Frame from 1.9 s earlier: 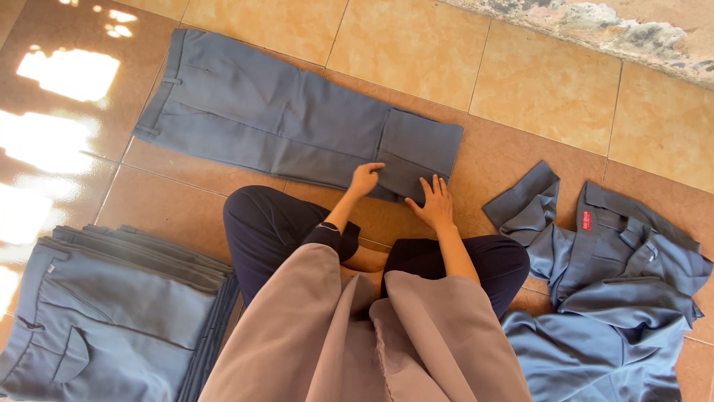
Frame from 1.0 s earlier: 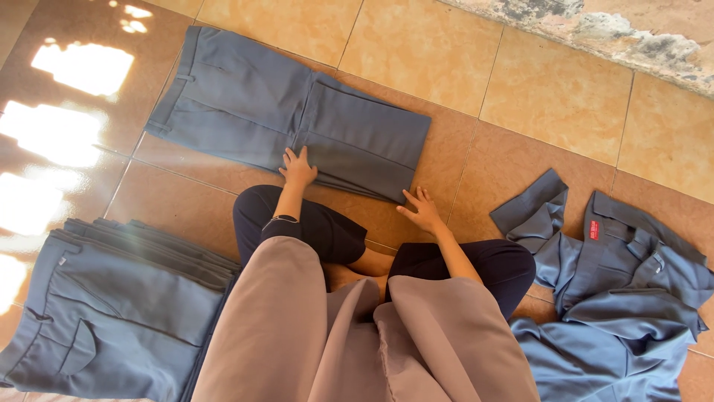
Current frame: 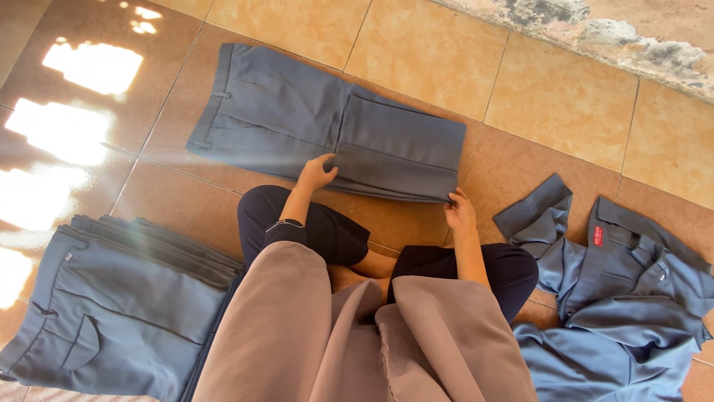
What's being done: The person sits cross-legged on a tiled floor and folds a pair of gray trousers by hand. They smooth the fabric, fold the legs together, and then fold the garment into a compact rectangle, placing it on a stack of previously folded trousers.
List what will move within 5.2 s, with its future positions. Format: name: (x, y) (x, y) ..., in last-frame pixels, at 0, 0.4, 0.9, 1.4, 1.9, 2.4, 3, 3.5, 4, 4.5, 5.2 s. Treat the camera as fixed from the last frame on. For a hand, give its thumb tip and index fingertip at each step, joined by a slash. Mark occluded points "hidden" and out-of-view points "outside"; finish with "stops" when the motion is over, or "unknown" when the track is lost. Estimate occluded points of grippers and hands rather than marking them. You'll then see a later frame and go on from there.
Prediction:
gray trousers: (329, 125) (410, 151) (423, 164) (417, 162) (407, 159) (393, 157) (400, 155) (398, 152) (403, 144) stops
left hand: (337, 169)/(334, 154) (336, 170)/(324, 147) (348, 190)/(342, 159) (401, 179)/(398, 185) (385, 167)/(380, 163) (358, 176)/(335, 142) (331, 152)/(329, 126) (374, 218)/(382, 193) (353, 174)/(337, 164) (355, 179)/(367, 175) (353, 177)/(353, 174)
right hand: (448, 193)/(456, 186) (555, 188)/(571, 192) (467, 189)/(463, 182) (422, 195)/(427, 194) (416, 198)/(437, 179) (438, 215)/(427, 183) (400, 213)/(408, 202) (427, 213)/(441, 192) (426, 204)/(437, 205) (419, 202)/(429, 190) (427, 200)/(438, 193)

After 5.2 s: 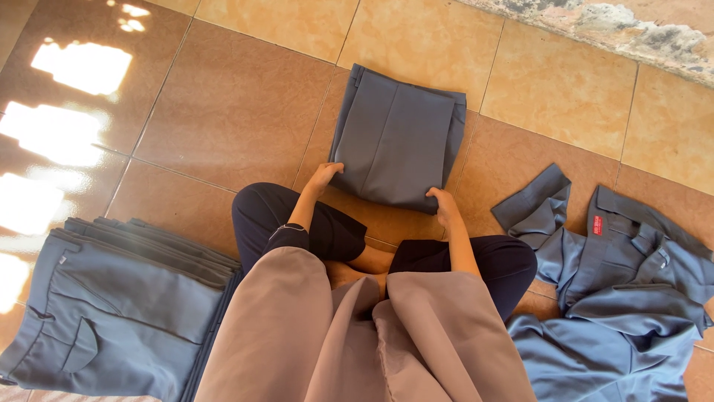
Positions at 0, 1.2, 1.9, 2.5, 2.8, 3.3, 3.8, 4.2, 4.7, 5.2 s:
gray trousers: (398, 137) (399, 140) (445, 137) (417, 144) (416, 143) (408, 158) (406, 160) (411, 173) (398, 165) (283, 178)
left hand: (347, 170)/(347, 166) (347, 173)/(327, 156) (427, 208)/(434, 174) (407, 186)/(405, 178) (358, 170)/(349, 164) (360, 199)/(348, 179) (362, 157)/(347, 154) (361, 158)/(359, 159) (331, 154)/(338, 155) (189, 203)/(213, 190)
right hand: (422, 191)/(434, 184) (421, 195)/(448, 187) (461, 163)/(469, 144) (354, 195)/(361, 187) (426, 178)/(433, 172) (426, 213)/(444, 202) (441, 172)/(449, 179) (450, 174)/(458, 176) (453, 165)/(458, 160) (355, 158)/(359, 142)

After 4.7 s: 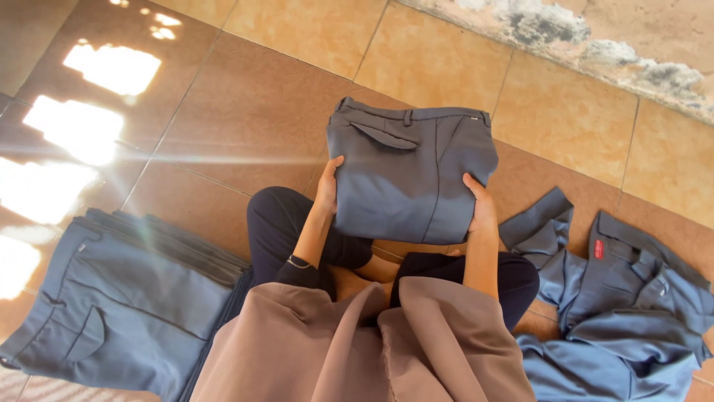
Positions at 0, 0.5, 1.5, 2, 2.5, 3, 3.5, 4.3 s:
gray trousers: (409, 171) (302, 173) (109, 337) (114, 334) (127, 313) (95, 336) stops
left hand: (347, 156)/(353, 158) (212, 190)/(233, 181) outside (41, 400)/(80, 393) (104, 358)/(103, 371) (126, 333)/(89, 346) (128, 330)/(93, 341) (144, 271)/(104, 272)
right hand: (463, 174)/(467, 171) (371, 158)/(375, 145) (162, 278)/(169, 263) (174, 278)/(168, 268) (162, 278)/(176, 251) (132, 329)/(112, 301) (134, 328)/(115, 299) (146, 269)/(138, 236)

